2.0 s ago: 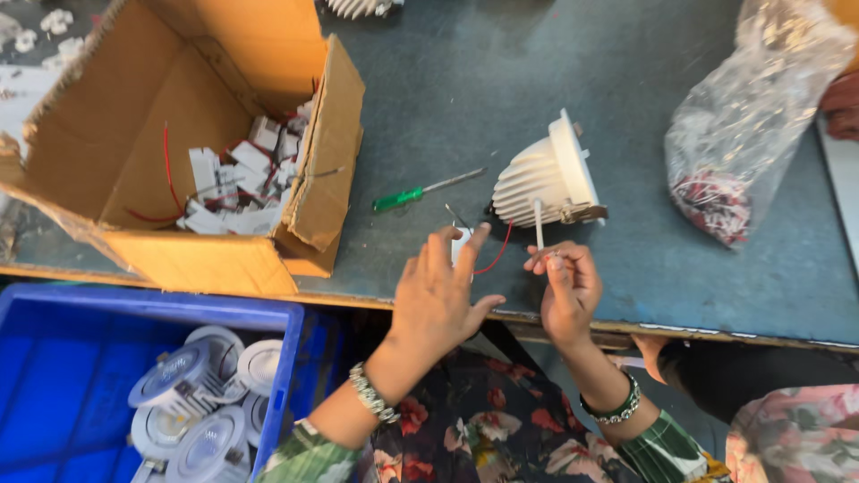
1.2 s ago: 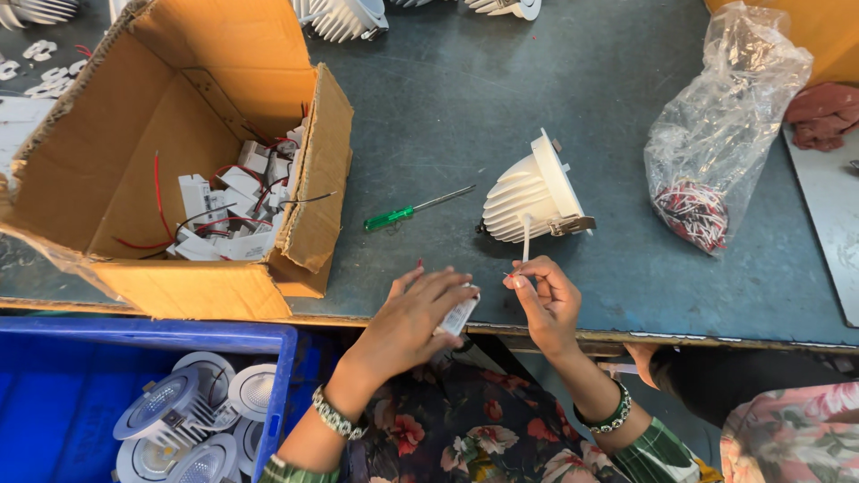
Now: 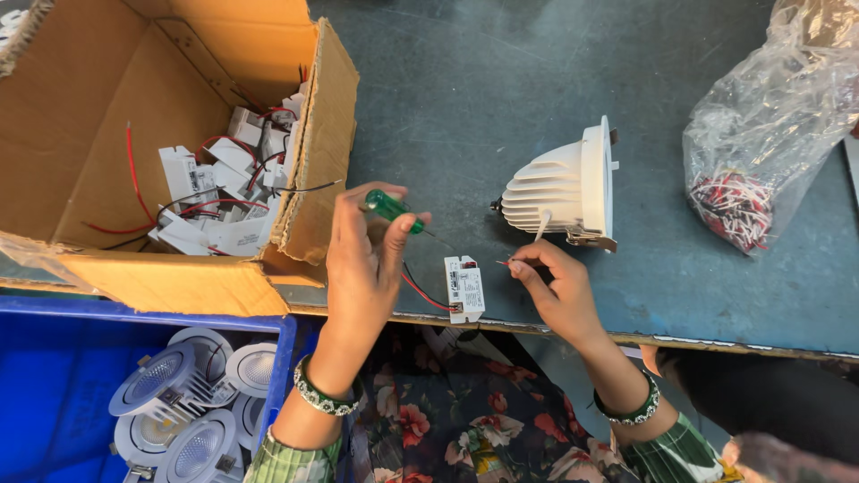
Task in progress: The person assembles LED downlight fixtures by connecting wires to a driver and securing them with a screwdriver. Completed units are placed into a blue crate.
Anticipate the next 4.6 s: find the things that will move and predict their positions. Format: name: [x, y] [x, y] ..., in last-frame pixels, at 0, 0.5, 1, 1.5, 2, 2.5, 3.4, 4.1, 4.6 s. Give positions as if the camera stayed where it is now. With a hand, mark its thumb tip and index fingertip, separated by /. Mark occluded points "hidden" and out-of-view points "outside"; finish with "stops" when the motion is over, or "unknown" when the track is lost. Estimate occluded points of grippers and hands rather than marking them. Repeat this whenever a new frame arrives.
white finned LED downlight: [564, 186] [572, 199] [576, 200] [578, 200] [577, 201] [578, 205] [579, 208] stops
green-handled screwdriver: [403, 217] [416, 224] [428, 227] [431, 229] [449, 228] stops
left hand: [411, 214]/[392, 200] [427, 235]/[408, 215] [446, 237]/[410, 220] [448, 237]/[412, 220] [475, 246]/[449, 218] [479, 243]/[449, 222] [479, 244]/[449, 218] [468, 249]/[437, 223] [471, 250]/[441, 221]
right hand: [514, 265]/[514, 264] [493, 259]/[495, 255] [493, 259]/[497, 255] [493, 261]/[497, 256] [489, 265]/[493, 258] [488, 266]/[493, 259] stops

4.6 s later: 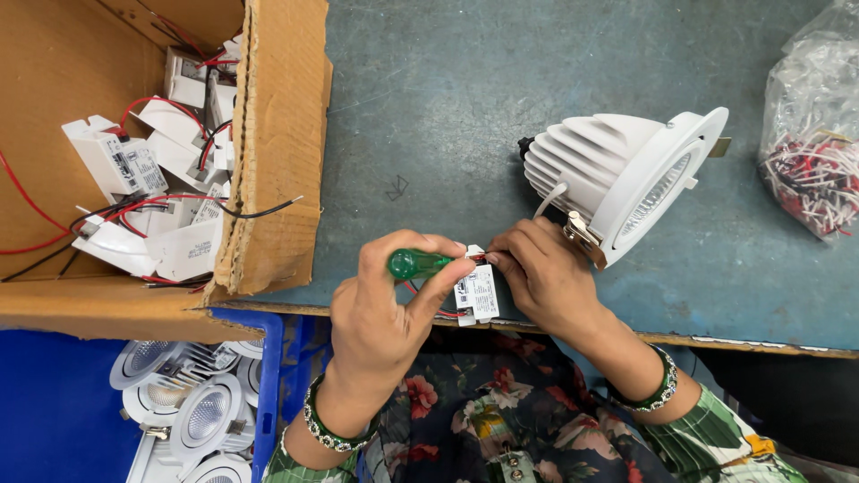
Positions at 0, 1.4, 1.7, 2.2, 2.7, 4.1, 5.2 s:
green-handled screwdriver: [429, 264] [442, 288] [438, 290] [437, 294] [434, 294] [448, 299] [469, 311]
left hand: [465, 265]/[422, 235] [473, 282]/[427, 248] [473, 284]/[424, 249] [472, 284]/[422, 248] [470, 285]/[421, 250] [480, 289]/[436, 257] [492, 290]/[458, 264]
right hand: [489, 256]/[495, 251] [498, 272]/[505, 262] [498, 272]/[504, 262] [500, 271]/[504, 260] [498, 269]/[503, 261] [504, 272]/[495, 265] [506, 275]/[495, 266]

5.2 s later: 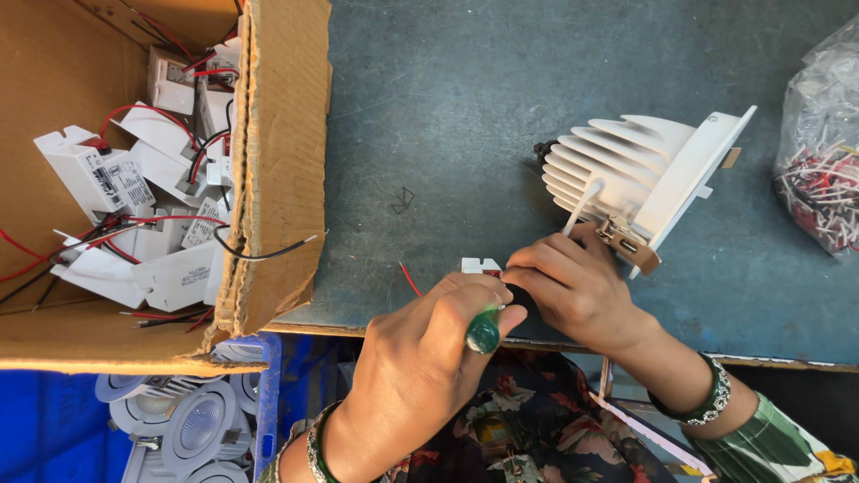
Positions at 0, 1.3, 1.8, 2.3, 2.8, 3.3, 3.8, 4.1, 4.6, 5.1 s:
white finned LED downlight: [644, 181] [643, 174] [654, 170] [654, 170] [666, 186] [642, 264] [564, 365] outside outside outside
small white LED driver with wires: [481, 272] [481, 272] [481, 272] [481, 272] [481, 272] [479, 341] [461, 397] outside outside outside
green-handled screwdriver: [486, 326] [482, 322] [451, 261] [420, 156] stops
left hand: [522, 316]/[488, 292] [514, 322]/[479, 299] [430, 256]/[458, 253] [617, 287]/[554, 174] [658, 218]/[620, 151] [589, 299]/[577, 237] [487, 432]/[481, 362] outside outside outside
right hand: [520, 284]/[510, 275] [516, 283]/[511, 277] [545, 306]/[554, 304] [577, 313]/[591, 323] [626, 322]/[620, 342] [722, 312]/[682, 303] [643, 398]/[619, 324] outside/[623, 482] outside [217, 474]/[222, 472]

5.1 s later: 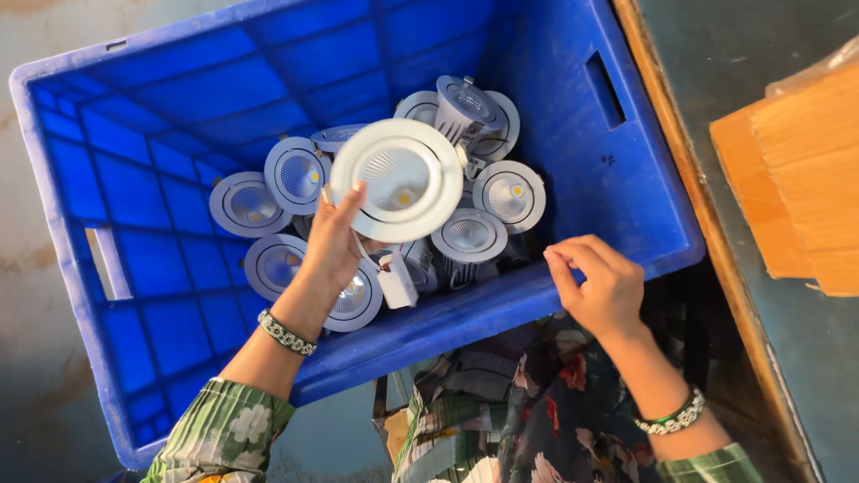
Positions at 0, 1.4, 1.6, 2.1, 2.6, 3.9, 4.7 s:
white finned LED downlight: [396, 180] [504, 206] [499, 205] [484, 175] [518, 201] stops
left hand: [361, 186]/[363, 177] [498, 213]/[507, 186] [498, 194]/[502, 166] [491, 178]/[490, 152] [658, 326]/[670, 319] [850, 450]/outside [838, 447]/outside
right hand: [551, 252]/[553, 255] [530, 271]/[540, 270] [532, 272]/[542, 274] [505, 268]/[511, 256] outside outside outside

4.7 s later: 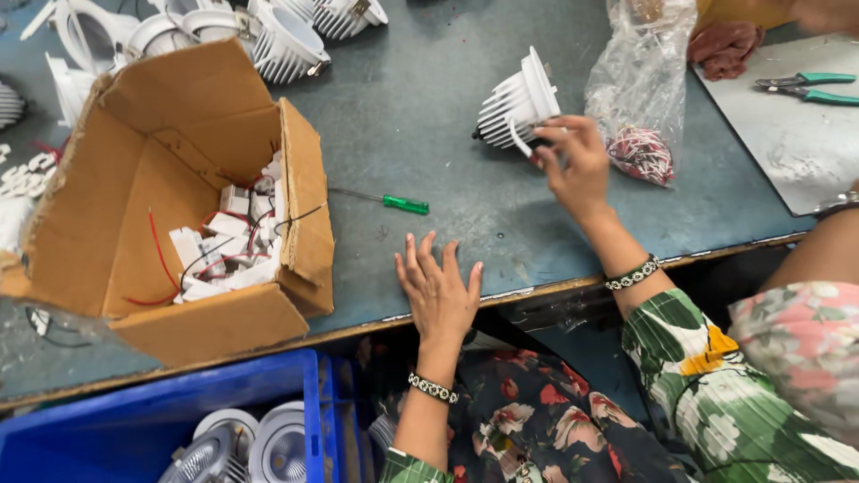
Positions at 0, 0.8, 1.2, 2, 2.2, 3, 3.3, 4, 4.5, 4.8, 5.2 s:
white finned LED downlight: [519, 105] [548, 127] [552, 137] [531, 122] [524, 119] [520, 117] [525, 109] stops
left hand: [480, 265]/[451, 243] [483, 261]/[455, 240] [485, 226]/[467, 219] [492, 223]/[485, 219] [491, 222]/[485, 220] [502, 230]/[489, 211] [505, 217]/[500, 208] [497, 229]/[502, 241] [500, 233]/[497, 219] [502, 230]/[501, 235] [492, 244]/[489, 248]
right hand: [540, 150]/[541, 133] [493, 192]/[490, 193] [492, 218]/[491, 214] [500, 221]/[498, 216] [501, 223]/[498, 219] [518, 214]/[515, 217] [520, 214]/[517, 217] [512, 222]/[508, 219] [512, 226]/[510, 222] stops

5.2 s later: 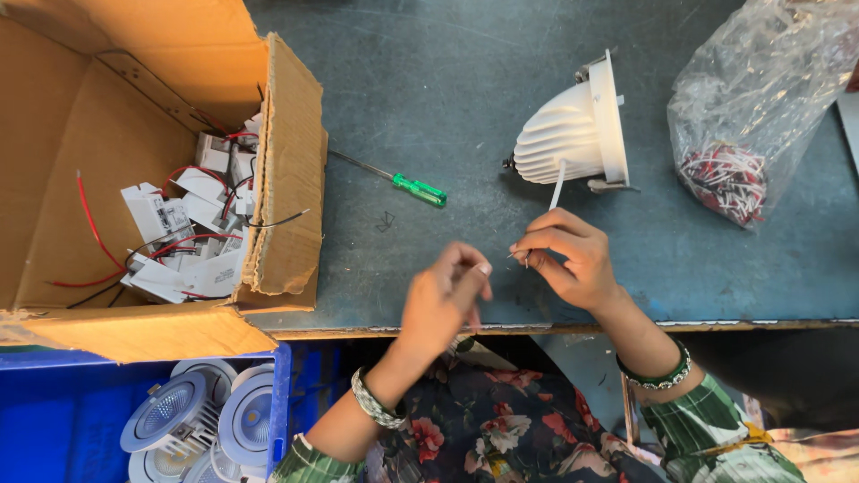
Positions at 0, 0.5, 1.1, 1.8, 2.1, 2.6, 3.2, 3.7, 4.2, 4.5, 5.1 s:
left hand: [488, 272]/[484, 271] [508, 256]/[498, 254] [498, 268]/[489, 249] [498, 270]/[493, 268] [508, 266]/[507, 255] [498, 278]/[502, 289] [495, 279]/[483, 265] [497, 267]/[487, 262] [467, 257]/[460, 248] [489, 267]/[485, 258] [473, 267]/[466, 262]
right hand: [525, 250]/[519, 246] [524, 253]/[523, 247] [528, 245]/[522, 243] [529, 250]/[520, 246] [525, 253]/[521, 245] [515, 257]/[512, 255] [512, 262]/[512, 260] [510, 266]/[509, 261] [502, 258]/[507, 254] stops

